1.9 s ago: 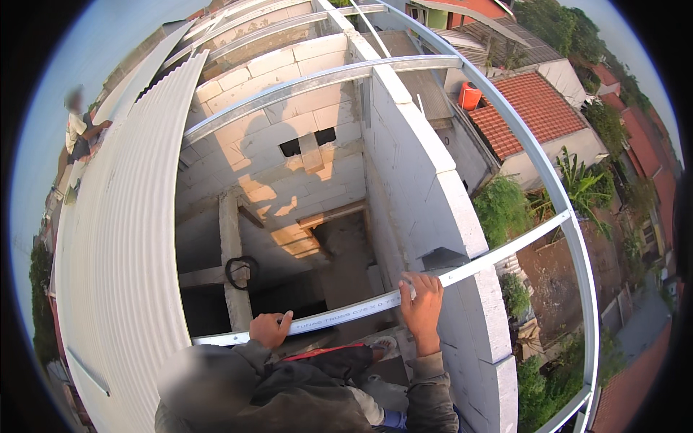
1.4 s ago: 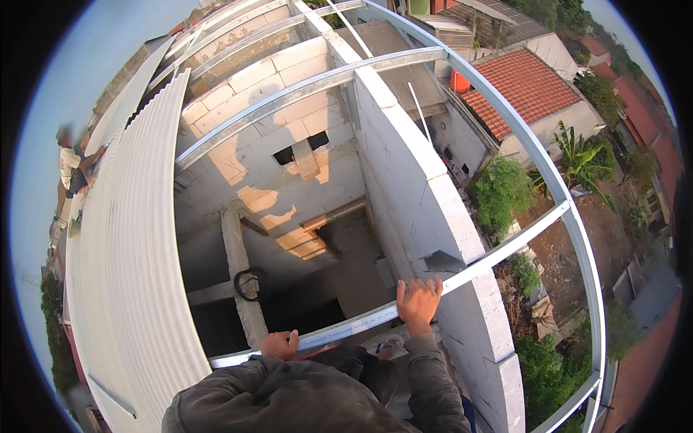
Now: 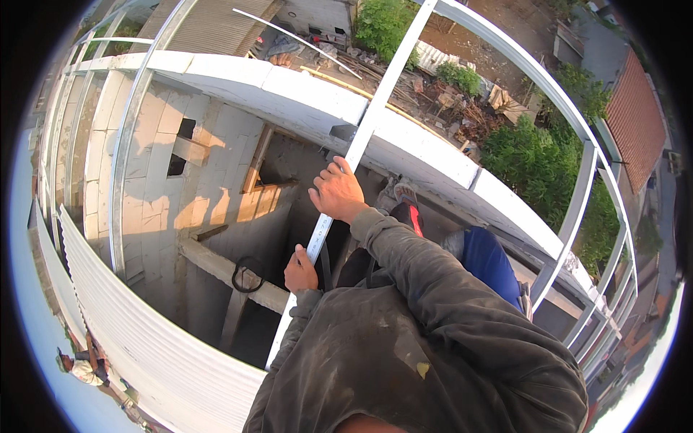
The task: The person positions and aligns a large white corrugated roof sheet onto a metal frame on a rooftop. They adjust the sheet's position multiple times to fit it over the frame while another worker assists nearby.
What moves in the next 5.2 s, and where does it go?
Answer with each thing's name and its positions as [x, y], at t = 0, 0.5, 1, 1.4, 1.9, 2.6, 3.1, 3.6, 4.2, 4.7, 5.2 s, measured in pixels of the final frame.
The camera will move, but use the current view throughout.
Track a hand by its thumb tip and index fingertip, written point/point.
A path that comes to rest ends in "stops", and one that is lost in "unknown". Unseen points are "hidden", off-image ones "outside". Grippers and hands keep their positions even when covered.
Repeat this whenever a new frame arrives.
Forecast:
left hand: [299, 247]/[301, 252] [306, 233]/[310, 242] [308, 233]/[313, 244] [306, 234]/[315, 246] [306, 232]/[315, 244] [307, 232]/[315, 244] [306, 233]/[314, 246] [307, 232]/[315, 245] [306, 232]/[313, 246] [306, 233]/[314, 246] [330, 258]/[313, 252]
right hand: [315, 190]/[324, 187] [340, 104]/[350, 84] [343, 104]/[350, 83] [347, 105]/[353, 85] [345, 104]/[353, 82] [347, 105]/[356, 86] [345, 105]/[355, 86] [343, 100]/[357, 79] [348, 108]/[356, 90] [353, 105]/[363, 90] [339, 105]/[345, 88]

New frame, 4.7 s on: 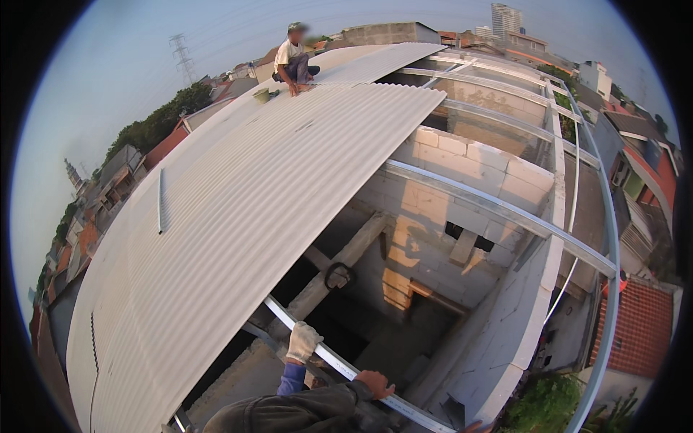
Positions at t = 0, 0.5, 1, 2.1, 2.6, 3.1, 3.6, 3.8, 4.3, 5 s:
left hand: [395, 388]/[380, 387] [367, 396]/[373, 381] [370, 393]/[374, 381] [337, 338]/[323, 360] [325, 342]/[321, 356] [322, 354]/[311, 370] [325, 363]/[312, 381] [323, 356]/[309, 374] [318, 368]/[310, 382] [338, 330]/[319, 332]
right hand: [479, 424]/[489, 429] [482, 418]/[494, 421] [484, 423]/[490, 424] [486, 409]/[488, 423] [522, 383]/[536, 385] [490, 219]/[497, 199] [488, 212]/[494, 195] [496, 208]/[501, 196] [490, 213]/[496, 200] [483, 220]/[489, 204]

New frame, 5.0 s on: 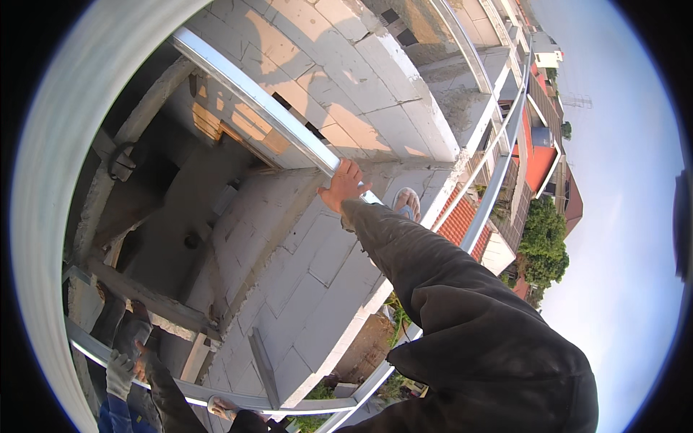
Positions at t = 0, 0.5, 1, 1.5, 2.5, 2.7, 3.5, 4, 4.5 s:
left hand: [135, 333]/[121, 344] [255, 111]/[235, 125] [241, 119]/[216, 137] [229, 130]/[203, 152] [459, 19]/[429, 22] [450, 28]/[440, 29] [439, 29]/[426, 27] stops
right hand: [319, 191]/[342, 164] [386, 143]/[387, 129] [463, 143]/[481, 135] [464, 148]/[481, 140] [470, 69]/[475, 70] [470, 71]/[473, 72] [496, 85]/[502, 85] [499, 86]/[502, 86] [509, 62]/[509, 62]

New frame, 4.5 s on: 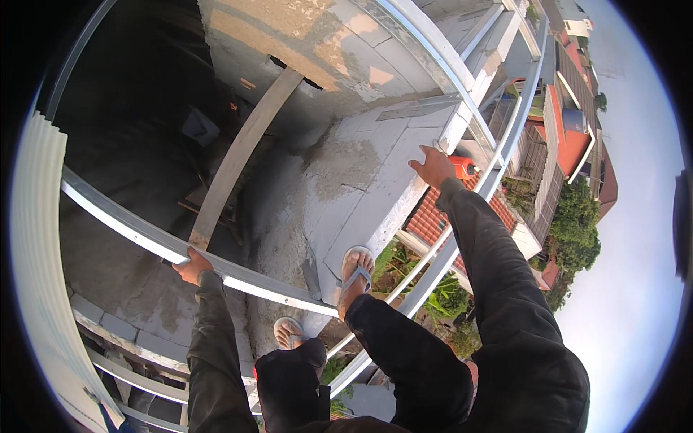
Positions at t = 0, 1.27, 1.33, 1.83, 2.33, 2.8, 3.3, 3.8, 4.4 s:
left hand: [188, 248]/[173, 260] [193, 261]/[179, 285] [192, 261]/[178, 285] [206, 153]/[182, 183] outside outside/[301, 10] outside/[288, 21] outside/[300, 16] outside
right hand: [410, 164]/[423, 148] [395, 62]/[416, 32] [395, 62]/[417, 32] [390, 60]/[410, 31] [410, 44]/[413, 30] [487, 47]/[510, 55] [488, 48]/[511, 52] [490, 55]/[510, 57] [488, 55]/[510, 56]

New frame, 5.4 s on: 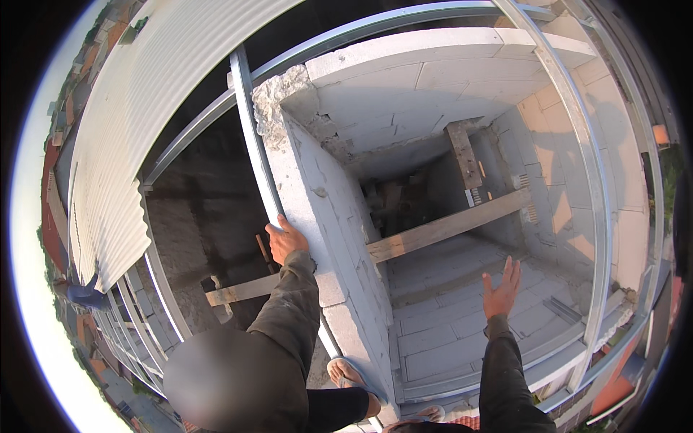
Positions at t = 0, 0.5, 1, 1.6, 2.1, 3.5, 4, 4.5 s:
left hand: [280, 215]/[278, 230] [289, 224]/[287, 236] [293, 223]/[289, 233] [256, 148]/[268, 173] [262, 151]/[272, 180] [260, 142]/[275, 165] [257, 136]/[273, 153] [245, 135]/[266, 149]
right hand: [490, 268]/[520, 253] [380, 65]/[404, 41] [397, 68]/[413, 41] [405, 77]/[409, 46] [411, 82]/[410, 49] [429, 83]/[414, 54] [441, 91]/[427, 59] [463, 70]/[470, 55]

